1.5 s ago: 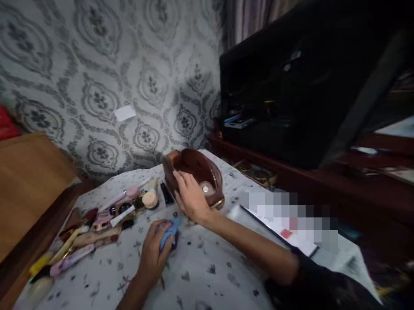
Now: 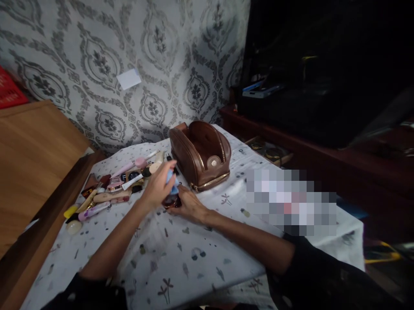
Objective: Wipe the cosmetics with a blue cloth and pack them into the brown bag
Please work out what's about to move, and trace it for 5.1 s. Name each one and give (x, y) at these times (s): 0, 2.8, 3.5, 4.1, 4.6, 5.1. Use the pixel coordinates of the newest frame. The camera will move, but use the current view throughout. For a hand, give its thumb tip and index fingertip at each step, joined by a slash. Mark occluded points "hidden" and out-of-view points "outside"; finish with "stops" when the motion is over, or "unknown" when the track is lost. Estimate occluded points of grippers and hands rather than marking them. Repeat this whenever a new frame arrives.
blue cloth: (172, 181) (174, 199) (167, 204) stops
left hand: (174, 175)/(179, 162) (169, 194)/(176, 192) (162, 202)/(169, 202) (155, 201)/(161, 201) stops

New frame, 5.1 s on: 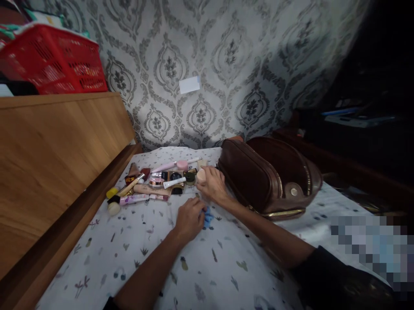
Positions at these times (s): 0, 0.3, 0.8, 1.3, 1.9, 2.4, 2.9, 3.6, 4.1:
blue cloth: (208, 219) (208, 220) (207, 218) (192, 199) (178, 182) (190, 215) (191, 220) (184, 218) hidden
pink jar: (182, 164) (180, 164) (181, 167) (189, 158) (186, 187) (200, 200) (199, 206) (196, 217) (199, 215)
white cosmetic tube: (174, 182) (174, 182) (174, 182) (167, 175) (169, 176) stops
left hand: (199, 212)/(206, 213) (202, 213)/(207, 213) (198, 209)/(203, 205) (183, 185)/(187, 180) (173, 180)/(179, 178) (193, 198)/(198, 190) (190, 197)/(193, 203) (190, 194)/(189, 204) unknown
right hand: (198, 181)/(200, 168) (180, 168)/(181, 162) (179, 167)/(184, 165) (186, 149)/(187, 153) (188, 188)/(187, 176) (195, 207)/(198, 193) (200, 217)/(203, 199) (202, 229)/(195, 205) (205, 218)/(198, 205)

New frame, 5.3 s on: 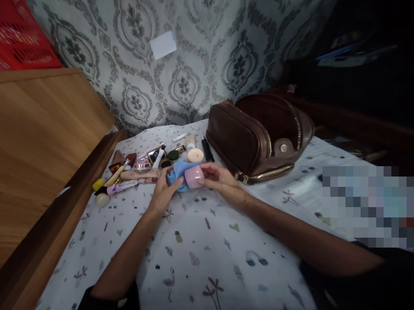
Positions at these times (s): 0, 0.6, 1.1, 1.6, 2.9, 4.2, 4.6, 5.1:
blue cloth: (180, 171) (192, 186) (176, 189) (179, 196) (185, 181) stops
pink jar: (194, 177) (200, 180) (190, 189) (191, 186) (198, 185) (197, 180) (197, 182) (197, 184)
left hand: (182, 176)/(178, 168) (195, 186)/(193, 171) (178, 170)/(194, 188) (182, 172)/(188, 181) (195, 187)/(192, 173) (190, 182)/(188, 177) (194, 184)/(189, 173) (192, 184)/(188, 174)
right hand: (197, 180)/(197, 170) (195, 181)/(194, 177) (192, 199)/(186, 177) (188, 200)/(188, 179) (192, 196)/(190, 174) (192, 182)/(196, 178) (191, 194)/(195, 173) (190, 195)/(190, 177)

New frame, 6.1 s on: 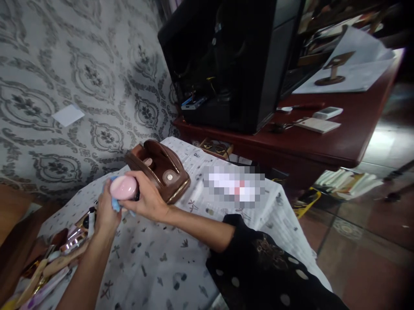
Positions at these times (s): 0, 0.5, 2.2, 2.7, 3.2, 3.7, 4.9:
blue cloth: (115, 196) hidden hidden (130, 219) (110, 216) (117, 218) (129, 234)
pink jar: (124, 188) (149, 153) hidden hidden hidden hidden hidden
jar with dark green lid: (109, 212) (109, 212) (109, 212) (109, 212) hidden hidden (137, 225)
left hand: (110, 178)/(118, 183) (135, 179)/(147, 166) (136, 188)/(142, 166) (128, 218)/(136, 211) (109, 221)/(107, 205) (115, 210)/(115, 211) (136, 232)/(130, 217)
right hand: (118, 204)/(122, 175) (142, 158)/(152, 144) (142, 162)/(145, 159) (144, 176)/(144, 170) (129, 217)/(121, 207) (140, 217)/(132, 212) (140, 231)/(123, 212)

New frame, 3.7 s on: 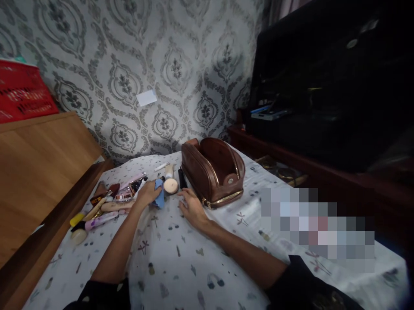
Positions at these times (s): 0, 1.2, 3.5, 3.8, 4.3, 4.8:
blue cloth: (159, 193) (172, 212) (92, 219) (97, 219) (118, 228) (145, 217)
red jar with gold lid: hidden hidden (102, 202) (109, 204) (135, 218) (152, 235)
left hand: (160, 186)/(159, 187) (179, 214)/(177, 198) (96, 199)/(96, 200) (96, 204)/(100, 199) (123, 210)/(129, 206) (149, 211)/(153, 207)
right hand: (182, 202)/(176, 195) (179, 215)/(170, 191) (176, 206)/(171, 194) (175, 208)/(171, 193) (175, 209)/(171, 193) (164, 228)/(160, 215)

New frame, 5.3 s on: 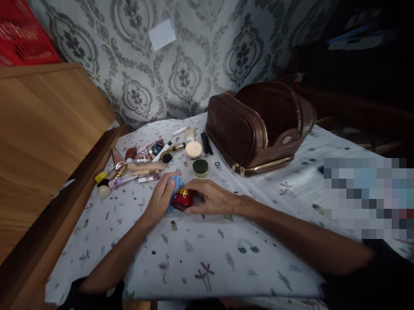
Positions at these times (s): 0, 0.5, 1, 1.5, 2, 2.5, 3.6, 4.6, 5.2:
blue cloth: (175, 189) (174, 188) (170, 194) (169, 194) (173, 193) (177, 192) (169, 196) (174, 190) (177, 185)
red jar with gold lid: (183, 199) (186, 185) (182, 187) (185, 192) (188, 185) (190, 190) (181, 194) (188, 187) (186, 185)
left hand: (174, 179)/(181, 176) (176, 190)/(184, 186) (171, 179)/(175, 176) (173, 182)/(176, 175) (185, 192)/(180, 173) (183, 194)/(179, 171) (172, 177)/(180, 188) (185, 193)/(176, 171) (176, 189)/(181, 180)
right hand: (184, 212)/(181, 196) (185, 197)/(183, 183) (187, 198)/(177, 172) (187, 204)/(182, 187) (187, 196)/(187, 183) (186, 199)/(184, 187) (183, 203)/(175, 183) (183, 200)/(179, 180) (184, 193)/(182, 175)

